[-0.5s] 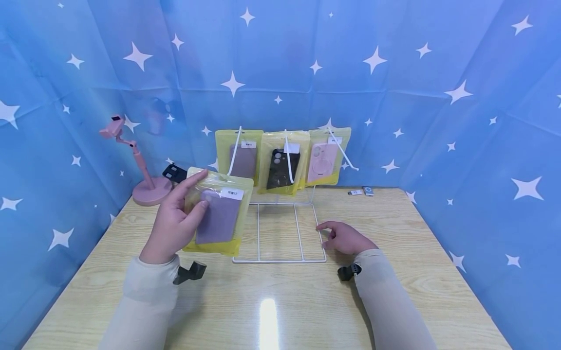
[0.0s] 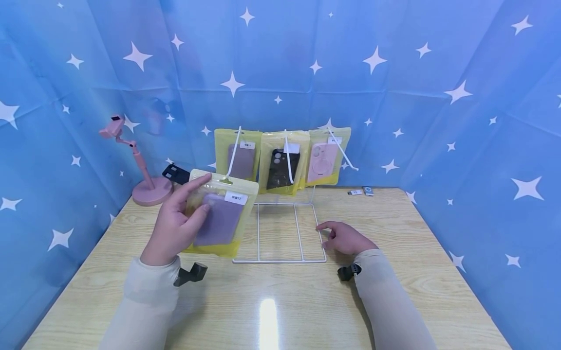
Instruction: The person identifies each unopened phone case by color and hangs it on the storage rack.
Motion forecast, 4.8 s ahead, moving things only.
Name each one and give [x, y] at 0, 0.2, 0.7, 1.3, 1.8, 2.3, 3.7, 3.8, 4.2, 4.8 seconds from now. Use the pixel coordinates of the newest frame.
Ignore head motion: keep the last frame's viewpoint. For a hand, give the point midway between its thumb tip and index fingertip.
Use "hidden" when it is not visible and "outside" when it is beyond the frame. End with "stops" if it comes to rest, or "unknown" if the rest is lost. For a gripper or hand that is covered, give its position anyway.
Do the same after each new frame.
purple phone case in yellow packaging: [221, 215] [222, 214] [227, 215] [229, 213] [230, 210] [232, 206] [239, 191] [239, 189] [238, 182] [238, 174]
left hand: [214, 191] [214, 190] [221, 190] [223, 187] [224, 186] [226, 183] [234, 169] [233, 167] [234, 160] [236, 151]

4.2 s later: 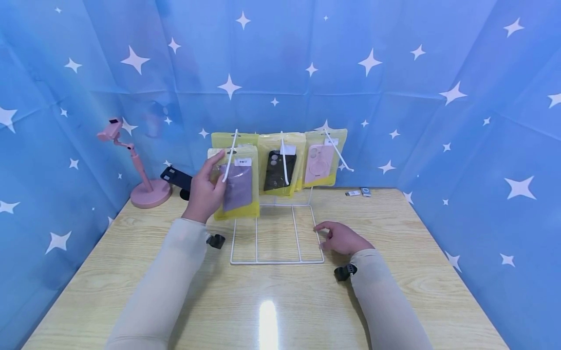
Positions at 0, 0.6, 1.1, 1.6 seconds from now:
purple phone case in yellow packaging: [235, 184] [235, 175] [236, 169] [236, 165]
left hand: [231, 162] [233, 153] [234, 147] [235, 145]

